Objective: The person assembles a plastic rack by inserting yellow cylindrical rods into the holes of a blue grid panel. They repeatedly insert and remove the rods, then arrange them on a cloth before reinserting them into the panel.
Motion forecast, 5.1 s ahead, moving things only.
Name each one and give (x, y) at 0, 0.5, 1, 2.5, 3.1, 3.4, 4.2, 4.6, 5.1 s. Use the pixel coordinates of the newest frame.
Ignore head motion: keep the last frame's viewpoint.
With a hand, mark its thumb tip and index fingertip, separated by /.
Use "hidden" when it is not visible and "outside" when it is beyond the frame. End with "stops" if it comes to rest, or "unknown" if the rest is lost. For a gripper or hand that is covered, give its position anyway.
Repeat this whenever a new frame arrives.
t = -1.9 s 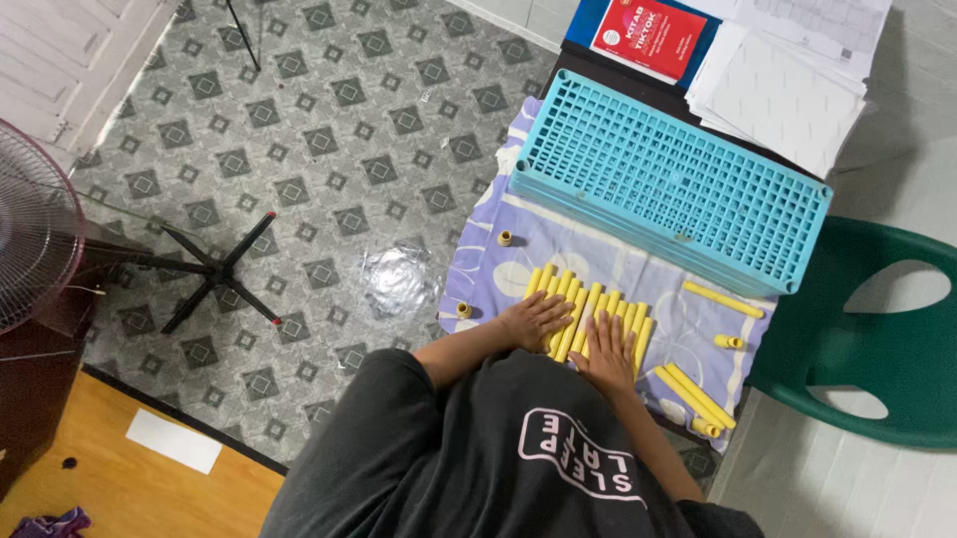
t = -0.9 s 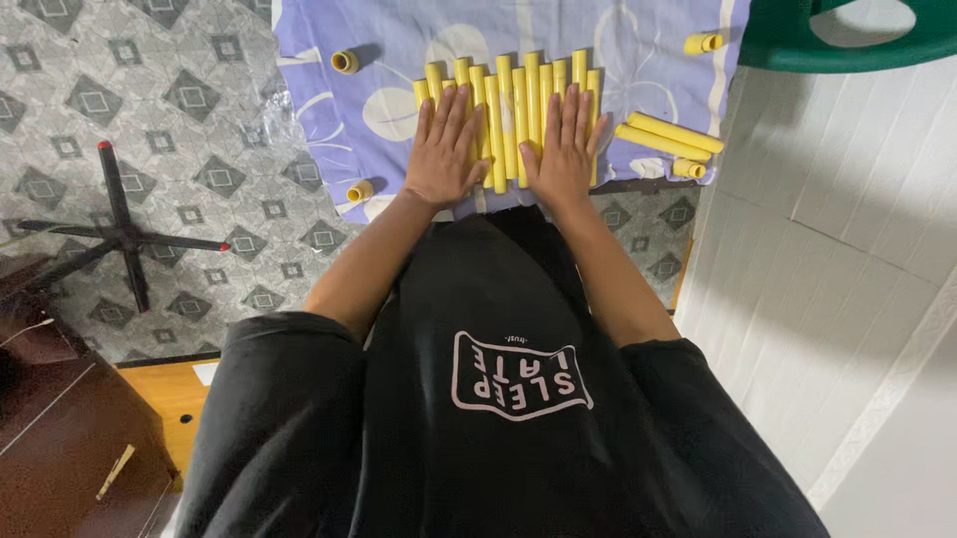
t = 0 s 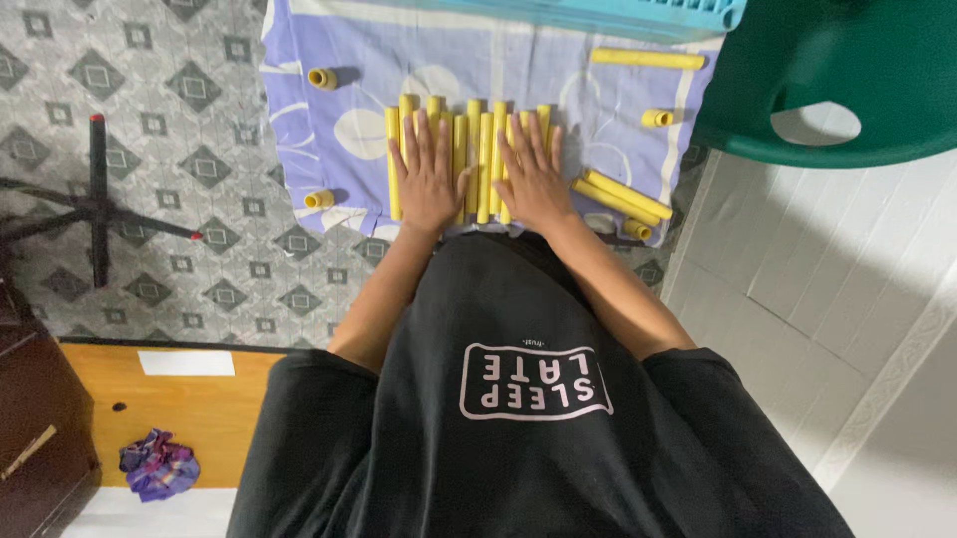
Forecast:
blue plastic grid panel: (636, 7) (636, 7) (636, 7) outside (522, 96) (505, 136) (552, 109) (525, 94) (508, 138)
left hand: (470, 171)/(441, 119) (470, 163)/(433, 115) (467, 171)/(433, 122) outside (264, 113)/(274, 110) (277, 152)/(293, 147) (268, 135)/(269, 94) (227, 66)/(217, 48) (282, 119)/(260, 91)
right hand: (491, 181)/(502, 128) (488, 189)/(495, 135) (486, 179)/(493, 127) outside (770, 130)/(780, 111) (726, 157)/(731, 143) (912, 149)/(865, 121) (922, 141)/(840, 138) (789, 158)/(765, 157)

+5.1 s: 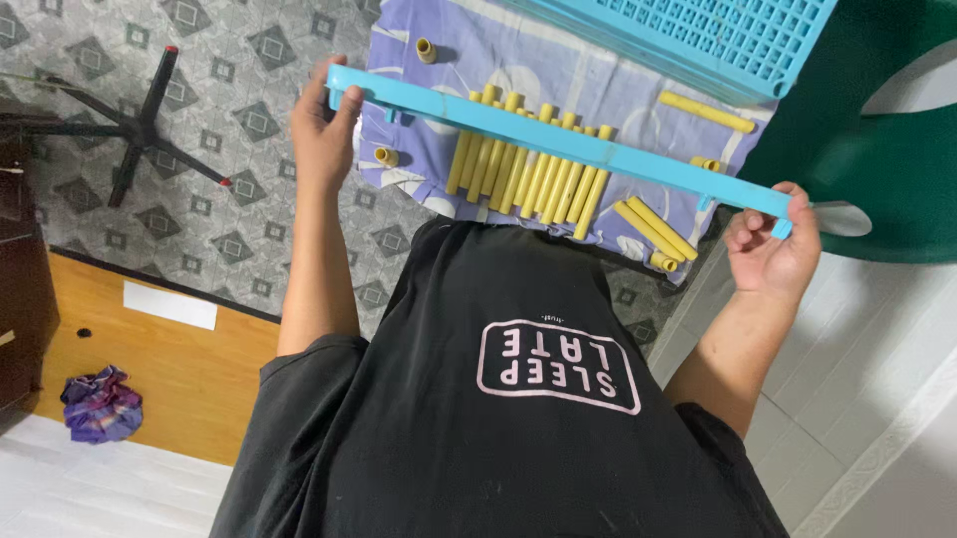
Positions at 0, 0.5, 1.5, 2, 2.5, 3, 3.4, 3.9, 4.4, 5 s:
blue plastic grid panel: (561, 143) (566, 151) (632, 125) (612, 135) (600, 142) (599, 148) (593, 148) (595, 174) (572, 140) (534, 114)
short yellow plastic foot: (426, 51) (426, 51) (426, 51) (425, 73) (412, 74) (408, 72) (409, 74) (401, 62) (392, 48) (317, 65)
left hand: (359, 88)/(343, 59) (396, 105)/(376, 79) (449, 88)/(429, 47) (441, 84)/(435, 75) (434, 78)/(426, 61) (423, 69)/(424, 77) (424, 67)/(422, 70) (414, 70)/(406, 73) (388, 54)/(383, 40) (268, 68)/outside
right hand: (802, 202)/(780, 199) (758, 197)/(803, 187) (690, 165)/(696, 130) (669, 171)/(671, 134) (662, 181)/(656, 130) (656, 176)/(650, 146) (654, 175)/(647, 147) (624, 186)/(614, 161) (633, 170)/(636, 153) (637, 160)/(656, 152)

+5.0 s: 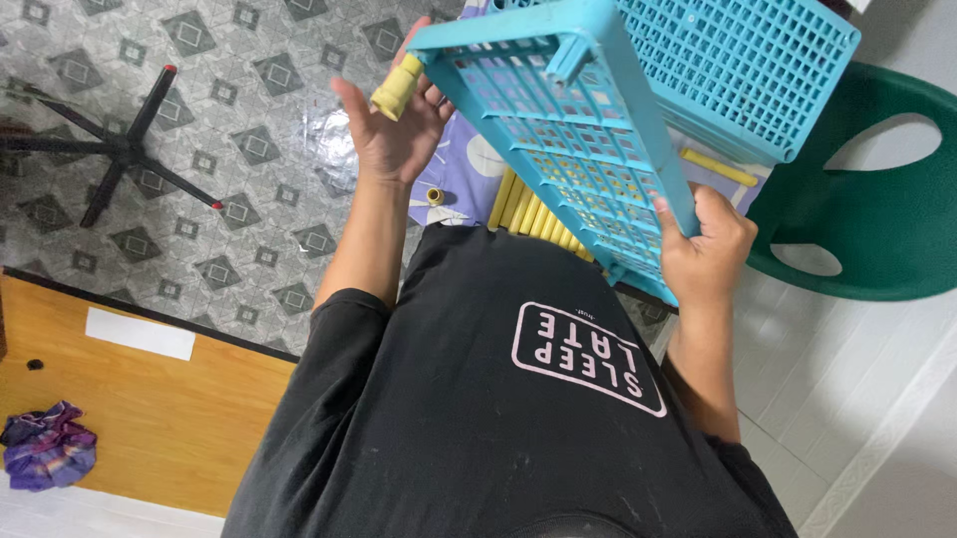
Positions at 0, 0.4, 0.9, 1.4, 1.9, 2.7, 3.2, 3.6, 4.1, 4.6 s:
blue plastic grid panel: (568, 149) (576, 156) (659, 153) (708, 205) (847, 182) outside (752, 79) outside outside outside
short yellow plastic foot: (396, 88) (395, 87) (513, 61) (550, 87) (523, 72) (614, 32) (647, 18) outside outside outside
left hand: (330, 88)/(427, 29) (313, 48)/(401, 22) (276, 52)/(371, 38) (272, 64)/(347, 75) (309, 101)/(380, 44) (445, 86)/(458, 84) (477, 71)/(492, 70) (517, 7)/(537, 4) outside/(517, 15) outside
right hand: (656, 197)/(674, 191) (645, 208)/(656, 199) (630, 213)/(622, 190) (619, 227)/(612, 201) (663, 197)/(671, 181) (776, 248)/(845, 218) (705, 222)/(730, 205) (633, 118)/(623, 117) (612, 79)/(606, 82) (568, 12)/(587, 7)

